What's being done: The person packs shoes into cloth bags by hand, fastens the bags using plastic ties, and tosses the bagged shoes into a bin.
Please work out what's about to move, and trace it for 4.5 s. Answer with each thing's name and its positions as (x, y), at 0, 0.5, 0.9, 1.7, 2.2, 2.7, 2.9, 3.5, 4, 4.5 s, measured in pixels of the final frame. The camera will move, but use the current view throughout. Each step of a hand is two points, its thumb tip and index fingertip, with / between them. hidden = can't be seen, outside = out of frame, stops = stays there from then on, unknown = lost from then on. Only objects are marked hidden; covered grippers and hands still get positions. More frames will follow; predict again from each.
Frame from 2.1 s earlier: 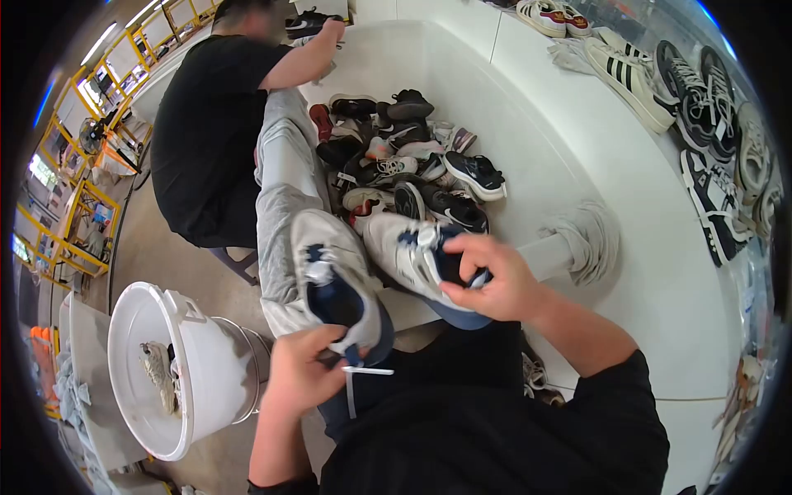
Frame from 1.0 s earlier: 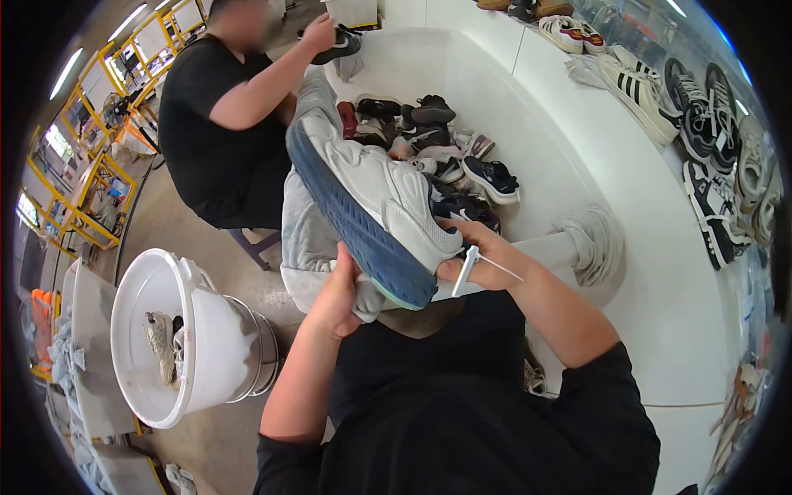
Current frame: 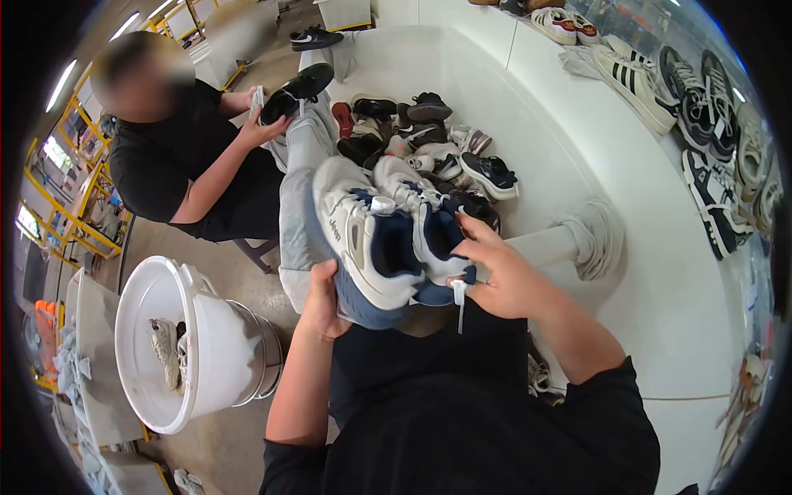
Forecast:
white sneaker with blue sole: (361, 241) (385, 255) (424, 241) (384, 297) (426, 250) (450, 224) (461, 223) hidden hidden hidden
white sneaker with blue sole: (427, 223) (440, 212) (453, 202) (419, 229) (460, 212) (483, 204) (510, 223) (516, 205) (505, 204) (400, 216)
gray cloth bag: (301, 235) (301, 235) (310, 234) (299, 221) (326, 223) (392, 147) (394, 156) (426, 171) (381, 180) (400, 156)
left hand: (331, 261)/(367, 248) (365, 261)/(348, 252) (288, 323)/(280, 302) (257, 238)/(274, 234) (458, 240)/(447, 249) (367, 64)/(378, 53) (342, 79)/(358, 74) (420, 100)/(433, 109) (375, 108)/(384, 105) (399, 80)/(401, 79)
right hand: (461, 285)/(448, 257) (442, 304)/(415, 253) (465, 248)/(462, 220) (485, 322)/(455, 277) (323, 234)/(327, 195) (459, 178)/(444, 143) (494, 200)/(480, 180) (539, 150)/(532, 146) (555, 140)/(555, 154) (412, 174)/(413, 186)

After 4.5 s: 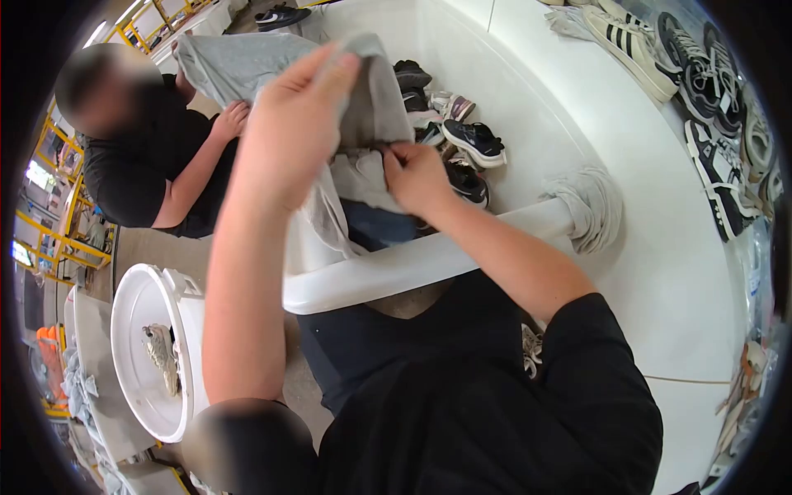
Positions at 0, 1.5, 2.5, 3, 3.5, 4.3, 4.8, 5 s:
white sneaker with blue sole: (371, 200) (380, 148) hidden hidden hidden hidden hidden hidden
gray cloth bag: (359, 136) (313, 127) (357, 254) (346, 271) (330, 272) (316, 273) (341, 295) (358, 296)
left hand: (343, 47)/(351, 45) (177, 52)/(202, 42) (144, 263)/(164, 255) (150, 275)/(169, 268) (144, 232)/(186, 219) (169, 228)/(206, 217) (196, 246)/(228, 267) (205, 304)/(209, 297)
right hand: (381, 152)/(384, 165) (411, 174)/(426, 135) (532, 284)/(526, 277) (463, 287)/(456, 260) (467, 261)/(468, 253) (432, 220)/(438, 199) (453, 264)/(460, 232) (503, 260)/(492, 232)

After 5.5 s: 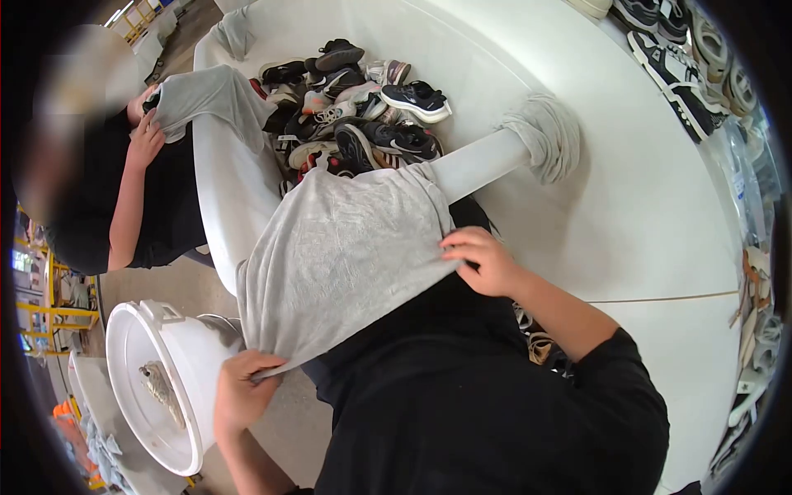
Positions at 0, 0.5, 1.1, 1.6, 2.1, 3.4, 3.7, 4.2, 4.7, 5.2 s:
gray cloth bag: (340, 254) (345, 248) (294, 180) (304, 123) (287, 92) (267, 131) (267, 136) (312, 162) (309, 167) (309, 169)
left hand: (274, 376)/(281, 361) (247, 372)/(249, 346) (138, 254)/(146, 226) (142, 199)/(152, 196) (158, 101)/(177, 92) (290, 177)/(257, 120) (302, 124)/(316, 127) (294, 125)/(296, 137) stops
right hand: (460, 265)/(448, 256) (441, 250)/(432, 226) (481, 71)/(452, 63) (486, 45)/(474, 28) outside (265, 140)/(264, 100) (342, 170)/(330, 106) (757, 211)/(757, 208) (744, 258)/(741, 255) (739, 248)/(738, 247)

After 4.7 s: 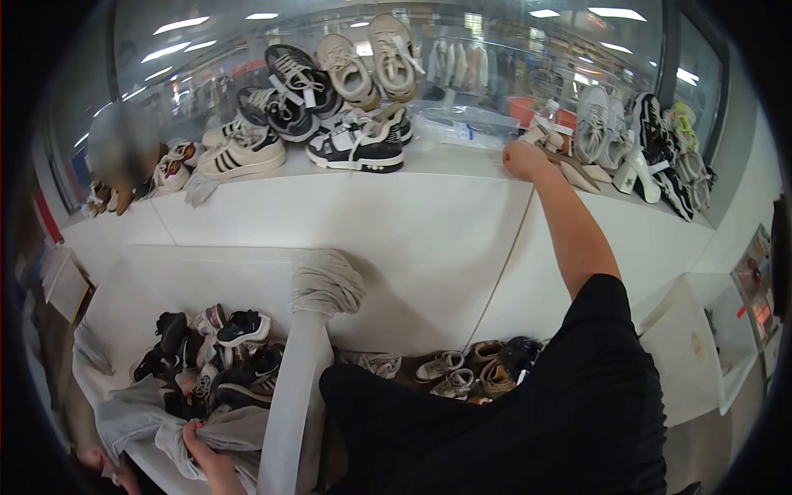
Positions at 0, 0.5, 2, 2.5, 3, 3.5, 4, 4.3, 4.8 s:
gray cloth bag: (220, 439) (220, 441) (211, 453) (211, 445) (215, 454) (213, 464) (202, 457) stops
white plastic zip tie: hidden hidden (158, 431) (174, 411) (168, 419) (180, 446) (180, 439) stops
left hand: (189, 421)/(195, 426) (186, 421)/(194, 426) (158, 438)/(163, 433) (166, 420)/(147, 419) (160, 431)/(169, 426) (154, 438)/(161, 429) (166, 431)/(173, 423) stops
right hand: (511, 163)/(509, 164) (503, 163)/(503, 163) (190, 425)/(191, 422) (187, 402)/(188, 400) (194, 433)/(183, 427) (194, 451)/(192, 449) (183, 444)/(200, 450) (185, 442)/(201, 448) (181, 437)/(199, 446)

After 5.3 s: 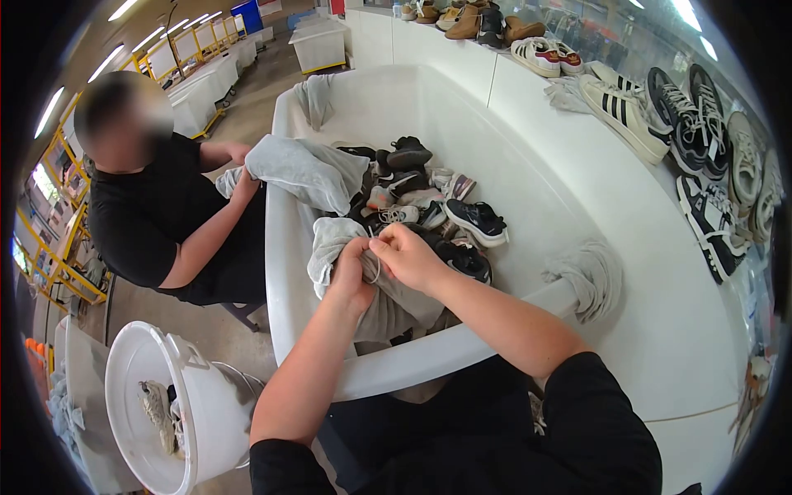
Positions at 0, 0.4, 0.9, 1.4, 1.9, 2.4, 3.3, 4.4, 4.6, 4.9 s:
gray cloth bag: (377, 287) (372, 296) (346, 283) (363, 263) (300, 294) hidden hidden hidden hidden hidden
left hand: (369, 240)/(381, 246) (360, 236)/(370, 238) (350, 226)/(358, 228) (383, 255)/(373, 254) (312, 282)/(305, 275) unknown
right hand: (374, 241)/(379, 257) (378, 254)/(377, 250) (367, 251)/(368, 252) (384, 326)/(382, 325) (371, 390)/(354, 380) (363, 395)/(351, 381) (366, 389)/(356, 372) (365, 384)/(360, 367) stops

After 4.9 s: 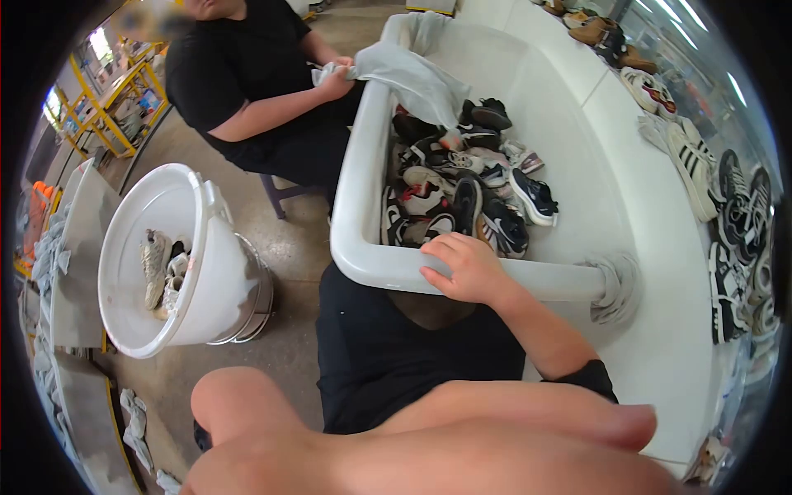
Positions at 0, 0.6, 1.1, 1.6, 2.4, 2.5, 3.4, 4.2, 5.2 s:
gray cloth bag: (614, 287) (614, 287) (614, 287) (614, 283) (597, 278) (576, 236) (480, 132) (467, 218) (451, 242)
left hand: outside/(509, 486) outside/(520, 472) (628, 411)/(663, 378) (513, 283)/(527, 252) (602, 299)/(610, 269) (576, 257)/(582, 239) (352, 39)/(393, 30) (373, 158)/(373, 145) (479, 176)/(487, 184)
right hand: (428, 271)/(429, 253) (430, 271)/(431, 251) (462, 257)/(464, 243) (605, 300)/(637, 301) (669, 248)/(654, 221) (659, 239)/(654, 199) (572, 181)/(547, 164) (578, 207)/(562, 192) (476, 241)/(474, 210)

